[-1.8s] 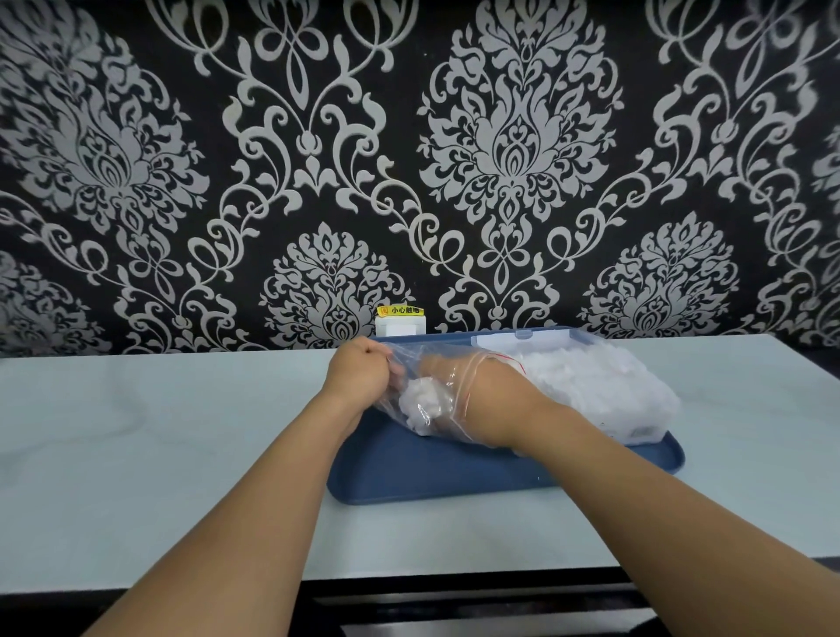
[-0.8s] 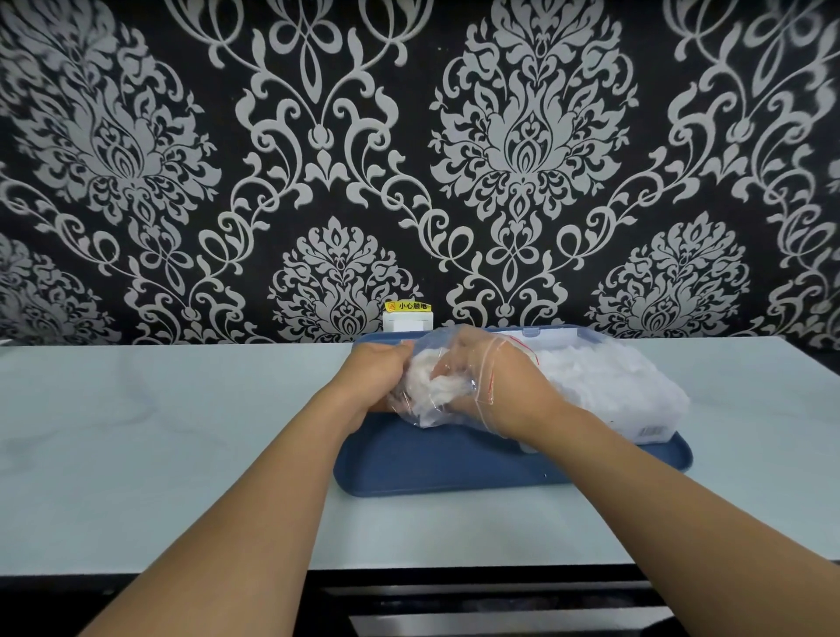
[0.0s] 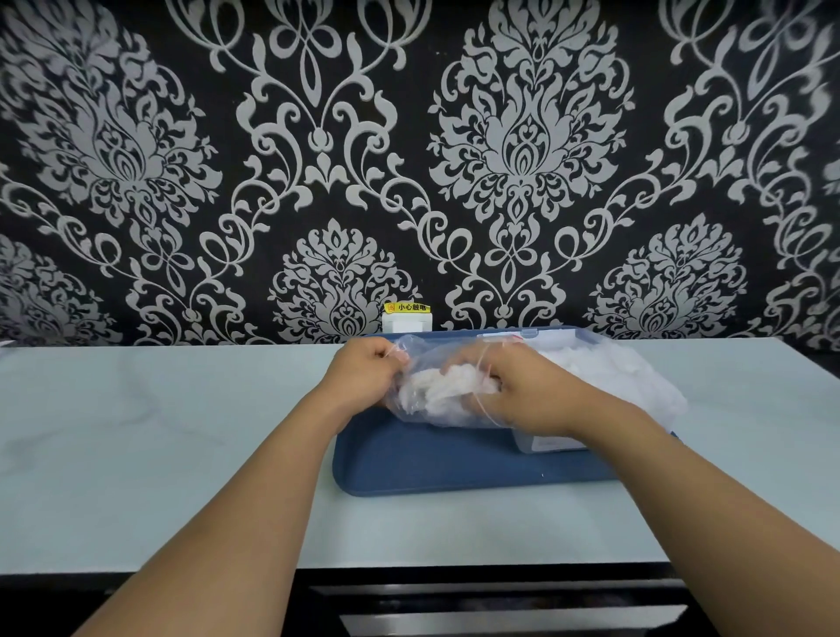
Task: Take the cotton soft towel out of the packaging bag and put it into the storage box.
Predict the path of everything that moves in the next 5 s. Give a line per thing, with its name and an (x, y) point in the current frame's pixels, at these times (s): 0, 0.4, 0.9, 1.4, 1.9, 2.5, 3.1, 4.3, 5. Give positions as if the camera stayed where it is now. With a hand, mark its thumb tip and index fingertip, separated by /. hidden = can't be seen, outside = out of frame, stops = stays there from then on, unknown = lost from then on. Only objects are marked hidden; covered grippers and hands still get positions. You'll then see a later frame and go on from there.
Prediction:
thick stack of white cotton towels: (457, 389) (545, 316) (522, 325) (507, 331) (507, 344) (507, 336) (506, 337) (497, 330) (580, 343)
left hand: (399, 360)/(406, 372) (392, 313)/(369, 300) (525, 356)/(521, 281) (514, 359)/(506, 307) (507, 369)/(496, 325) (502, 348)/(492, 314) (503, 343)/(494, 312) (492, 315)/(504, 302) (580, 358)/(537, 287)
right hand: (459, 401)/(444, 386) (548, 326)/(535, 291) (531, 311)/(507, 294) (506, 343)/(506, 308) (513, 334)/(502, 323) (500, 351)/(492, 321) (519, 323)/(526, 349) (517, 337)/(492, 317) (567, 336)/(562, 348)

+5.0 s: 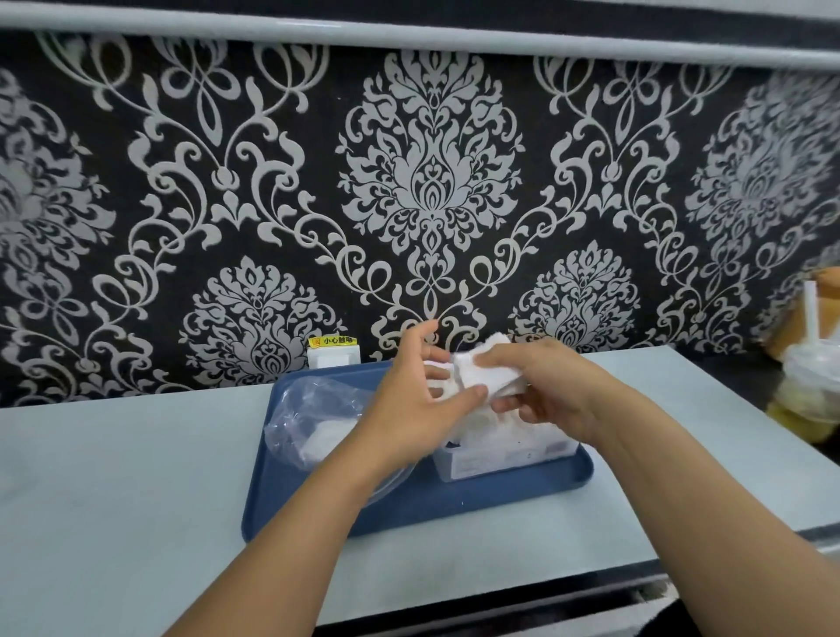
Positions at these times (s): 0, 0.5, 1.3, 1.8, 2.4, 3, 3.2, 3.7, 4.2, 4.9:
clear plastic zip bag: (328, 431) (328, 431) (328, 431) (328, 431) (320, 448) (342, 430) (345, 418) (331, 418) (315, 423) (315, 423)
thick stack of white cotton towels: (486, 370) (462, 418) (458, 423) (435, 417) hidden hidden hidden hidden hidden hidden
small stack of white cotton towels: (328, 440) (328, 440) (328, 440) (328, 440) (321, 457) (338, 441) (347, 430) (454, 353) (460, 413) (469, 409)
left hand: (484, 386)/(444, 319) (484, 449)/(462, 381) (483, 454)/(450, 437) (462, 449)/(451, 402) (309, 416)/(306, 434) (289, 406)/(314, 407) (300, 412)/(327, 403) (253, 397)/(264, 400) (439, 388)/(428, 360) (482, 455)/(457, 405)
right hand: (472, 365)/(471, 376) (458, 411)/(484, 405) (455, 426)/(485, 412) (447, 412)/(469, 429) (360, 435)/(371, 456) (333, 444)/(364, 432) (367, 427)/(381, 432) (443, 361)/(441, 351) (458, 411)/(473, 406) (455, 418)/(461, 395)

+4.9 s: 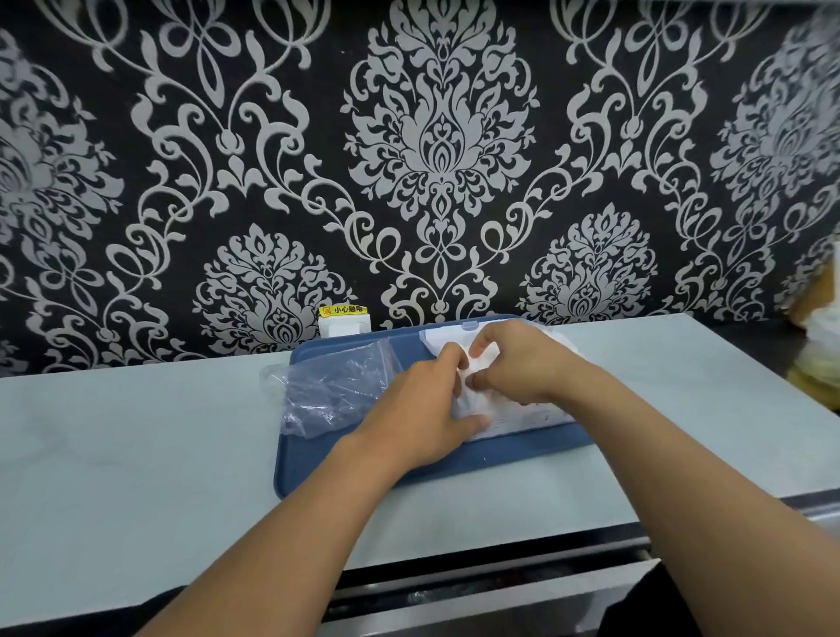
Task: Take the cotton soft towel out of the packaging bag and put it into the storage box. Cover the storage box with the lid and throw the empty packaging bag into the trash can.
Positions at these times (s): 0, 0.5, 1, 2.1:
clear plastic storage box: (514, 389) (514, 389) (514, 389) (473, 365)
left hand: (491, 417)/(466, 368) (487, 349)/(464, 311) (439, 317)/(426, 314) (463, 342)/(458, 317)
right hand: (464, 381)/(470, 360) (510, 315)/(526, 301) (570, 300)/(560, 325) (470, 329)/(477, 345)

